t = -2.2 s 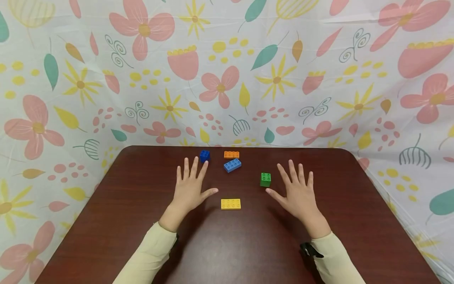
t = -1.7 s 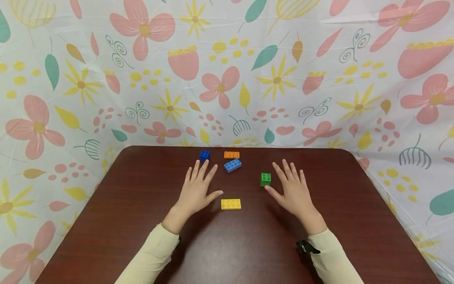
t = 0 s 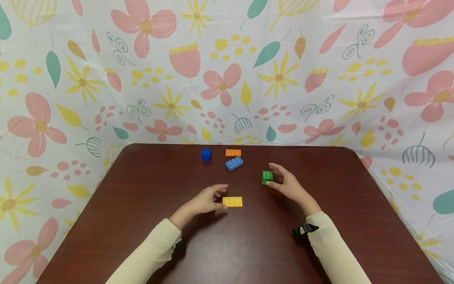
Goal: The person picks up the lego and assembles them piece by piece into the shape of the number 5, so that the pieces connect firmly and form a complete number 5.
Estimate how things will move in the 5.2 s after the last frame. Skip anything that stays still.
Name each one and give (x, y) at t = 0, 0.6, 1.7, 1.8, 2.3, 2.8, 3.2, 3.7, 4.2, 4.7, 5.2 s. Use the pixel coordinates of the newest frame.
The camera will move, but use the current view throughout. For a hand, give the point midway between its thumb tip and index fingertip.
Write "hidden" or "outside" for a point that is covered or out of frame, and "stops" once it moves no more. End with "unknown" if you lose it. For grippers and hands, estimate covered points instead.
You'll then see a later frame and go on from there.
yellow flat lego plate: (233, 202) (233, 202) (233, 201) (233, 201) (233, 194) stops
green square lego brick: (267, 177) (267, 177) (267, 178) (266, 178) (264, 177) (262, 177) (258, 178) (250, 178) (245, 185) (242, 188) (241, 188)
right hand: (275, 174) (275, 174) (274, 177) (274, 177) (272, 176) (270, 177) (265, 177) (258, 177) (253, 183) (249, 186) (248, 186)

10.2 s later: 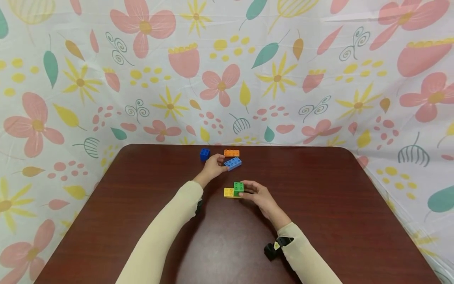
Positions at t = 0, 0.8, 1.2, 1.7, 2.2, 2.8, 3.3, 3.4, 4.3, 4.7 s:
light blue long lego brick: (233, 163) (233, 163) (234, 163) (232, 164) (230, 165) (230, 167) (230, 168) (231, 168) (233, 178) (234, 182)
left hand: (234, 162) (239, 164) (239, 165) (237, 165) (236, 166) (236, 168) (237, 170) (237, 170) (241, 180) (241, 184)

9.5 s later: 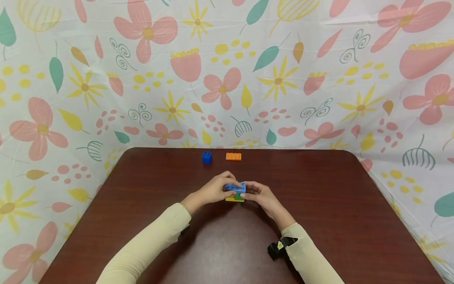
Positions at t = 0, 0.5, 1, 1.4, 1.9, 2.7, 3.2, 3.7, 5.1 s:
dark blue square lego brick: (207, 158) (207, 158) (207, 158) (207, 158) (207, 158) (207, 159) (208, 161) (208, 160) (222, 168)
left hand: (246, 191) (243, 182) (233, 167) (220, 153) (212, 149) (214, 155) (215, 159) (215, 160) (229, 167)

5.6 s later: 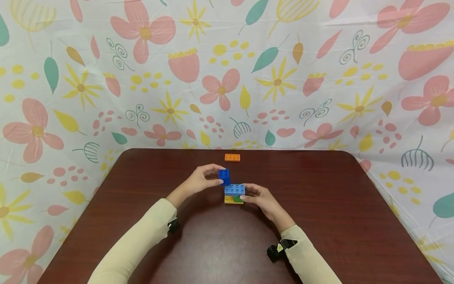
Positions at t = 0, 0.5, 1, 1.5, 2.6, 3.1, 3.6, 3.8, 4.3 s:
dark blue square lego brick: (224, 177) (226, 181) (227, 183) stops
left hand: (231, 176) (233, 181) (235, 183) stops

